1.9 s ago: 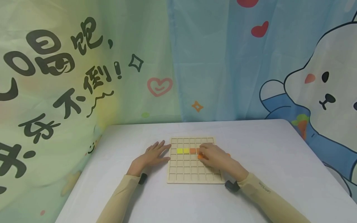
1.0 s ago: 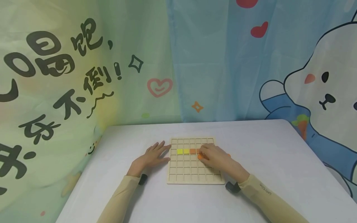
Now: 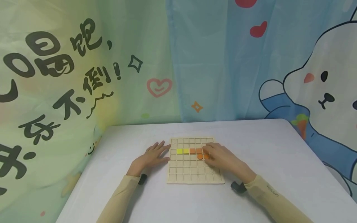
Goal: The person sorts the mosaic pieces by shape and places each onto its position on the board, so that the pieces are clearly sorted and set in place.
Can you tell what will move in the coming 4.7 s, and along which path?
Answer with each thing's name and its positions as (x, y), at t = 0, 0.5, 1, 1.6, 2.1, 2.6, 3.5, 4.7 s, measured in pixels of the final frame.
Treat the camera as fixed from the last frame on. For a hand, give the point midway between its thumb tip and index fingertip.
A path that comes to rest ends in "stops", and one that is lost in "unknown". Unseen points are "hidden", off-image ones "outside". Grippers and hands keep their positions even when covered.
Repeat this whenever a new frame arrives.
orange round mosaic piece: hidden hidden hidden (227, 156) (227, 156) (227, 155) (225, 154) (215, 153)
right hand: (208, 156) (216, 151) (225, 150) (230, 156) (230, 156) (230, 155) (228, 153) (217, 153)

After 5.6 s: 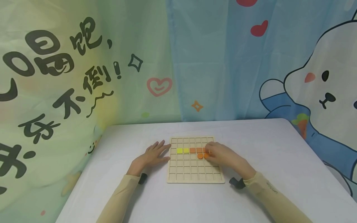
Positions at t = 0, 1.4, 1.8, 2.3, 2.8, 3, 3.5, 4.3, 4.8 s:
orange round mosaic piece: (207, 155) (195, 156) stops
right hand: (211, 155) (200, 156) (197, 154) (196, 154) (194, 151) (194, 151) (201, 151) (217, 149) (223, 148)

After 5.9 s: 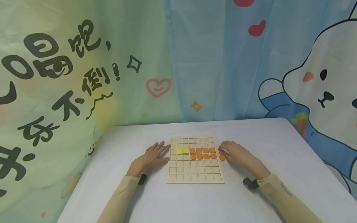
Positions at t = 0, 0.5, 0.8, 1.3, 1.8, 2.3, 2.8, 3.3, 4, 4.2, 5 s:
orange round mosaic piece: (221, 152) (222, 152) (222, 151) (221, 150) (219, 151) (216, 152) (214, 153) (211, 153) (207, 153) (205, 153) (199, 154)
right hand: (223, 151) (224, 150) (224, 150) (223, 150) (220, 150) (218, 151) (216, 152) (214, 153) (209, 153) (208, 153) (203, 154)

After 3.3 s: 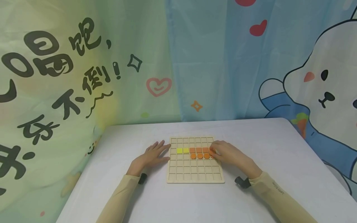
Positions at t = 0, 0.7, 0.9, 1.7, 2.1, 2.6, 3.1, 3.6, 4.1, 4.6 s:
orange round mosaic piece: (211, 152) (207, 152) (206, 153) (199, 153) (196, 154) (192, 154) (190, 155) (188, 156) stops
right hand: (214, 152) (210, 152) (208, 152) (203, 154) (201, 155) (196, 155) (192, 155) stops

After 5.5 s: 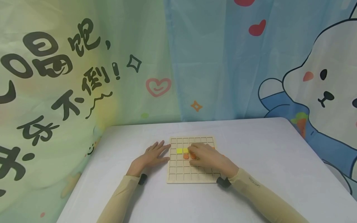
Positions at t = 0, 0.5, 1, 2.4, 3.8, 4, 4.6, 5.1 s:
right hand: (194, 156) (202, 155) (210, 154) (224, 157) (224, 155) (224, 154) (223, 153) (218, 154)

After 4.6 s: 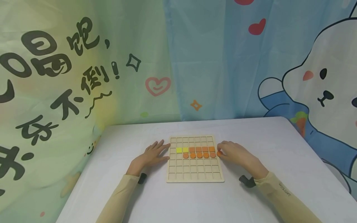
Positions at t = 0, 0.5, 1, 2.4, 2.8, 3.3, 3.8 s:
orange round mosaic piece: (219, 154) (215, 154) (211, 154) (200, 154) (197, 154) (193, 155) (189, 155)
right hand: (222, 153) (218, 153) (214, 153) (204, 154) (202, 154) (197, 154) (194, 154)

